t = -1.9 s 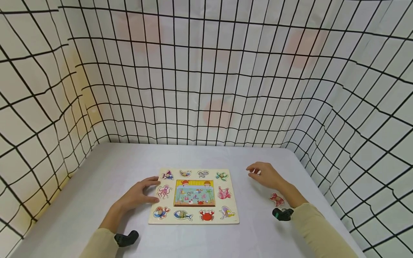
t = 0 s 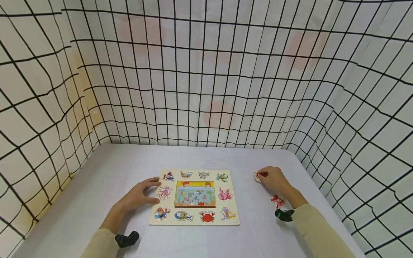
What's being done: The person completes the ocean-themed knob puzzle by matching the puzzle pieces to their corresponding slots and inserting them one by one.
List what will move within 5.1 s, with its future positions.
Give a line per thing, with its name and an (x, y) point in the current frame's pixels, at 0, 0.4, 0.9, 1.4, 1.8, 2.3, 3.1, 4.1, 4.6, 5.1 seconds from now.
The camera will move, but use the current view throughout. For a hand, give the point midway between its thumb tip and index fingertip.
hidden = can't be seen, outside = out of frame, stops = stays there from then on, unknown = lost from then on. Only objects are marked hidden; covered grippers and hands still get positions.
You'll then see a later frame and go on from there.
pink octopus puzzle piece: (257, 176) (253, 176) (246, 175) (240, 175) (233, 176) (220, 177) (209, 181) (182, 186) (175, 189) (167, 192)
right hand: (260, 175) (255, 175) (249, 174) (242, 174) (235, 175) (223, 176) (211, 179) (185, 186) (178, 189) (171, 192)

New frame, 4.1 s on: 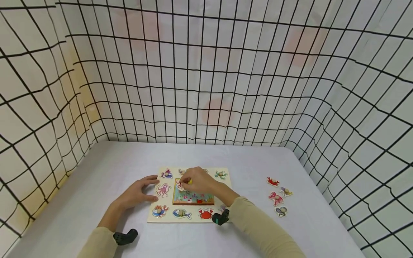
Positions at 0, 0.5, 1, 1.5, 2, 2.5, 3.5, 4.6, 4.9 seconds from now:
pink octopus puzzle piece: (180, 183) (173, 186) (166, 190) stops
right hand: (184, 184) (177, 186) (169, 189) (164, 191) (165, 190) (164, 191) (182, 181) (214, 177) (229, 175)

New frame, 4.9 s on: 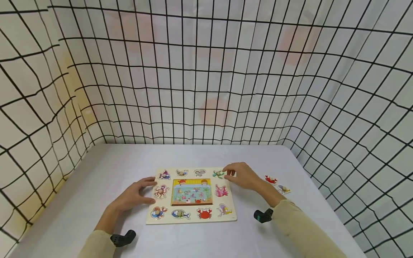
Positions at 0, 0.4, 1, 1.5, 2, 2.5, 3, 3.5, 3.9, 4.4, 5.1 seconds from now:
red crab puzzle piece: (270, 179) (270, 179) (270, 179) (270, 179) (270, 179) (268, 178) (262, 176) (253, 176) (245, 178) (236, 182) (223, 191)
right hand: (226, 174) (244, 172) (263, 171) (270, 174) (273, 179) (271, 178) (265, 175) (256, 176) (248, 178) (240, 181) (227, 190)

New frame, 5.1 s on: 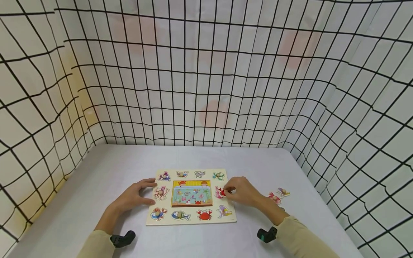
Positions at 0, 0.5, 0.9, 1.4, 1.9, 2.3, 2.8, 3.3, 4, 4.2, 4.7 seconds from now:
red crab puzzle piece: (223, 192) (217, 196) (212, 200) (204, 208) (203, 214) stops
right hand: (227, 191) (221, 196) (216, 200) (209, 208) (207, 214) (207, 214) (212, 210) (224, 203) (244, 196) (250, 195) (265, 197)

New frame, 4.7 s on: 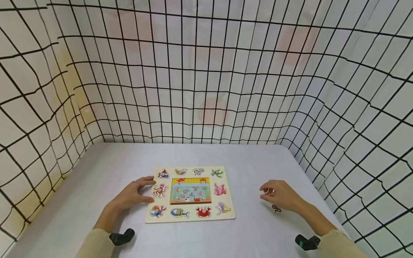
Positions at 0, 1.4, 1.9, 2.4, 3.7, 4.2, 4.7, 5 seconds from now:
gray sea creature puzzle piece: (276, 208) (276, 207) (268, 195) (255, 185) (231, 173) (221, 169) (208, 169) (205, 169)
right hand: (263, 194) (279, 206) (271, 194) (258, 184) (234, 171) (224, 169) (212, 169) (209, 168)

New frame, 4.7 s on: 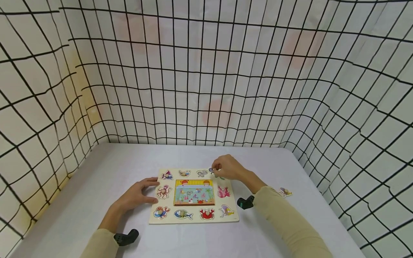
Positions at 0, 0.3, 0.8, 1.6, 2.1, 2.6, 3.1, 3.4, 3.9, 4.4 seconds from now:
gray sea creature puzzle piece: (212, 171) (209, 171) (202, 171) stops
right hand: (216, 170) (213, 170) (206, 170) (204, 173) (204, 173) (206, 170) (218, 169) (226, 171) (236, 173) (249, 175)

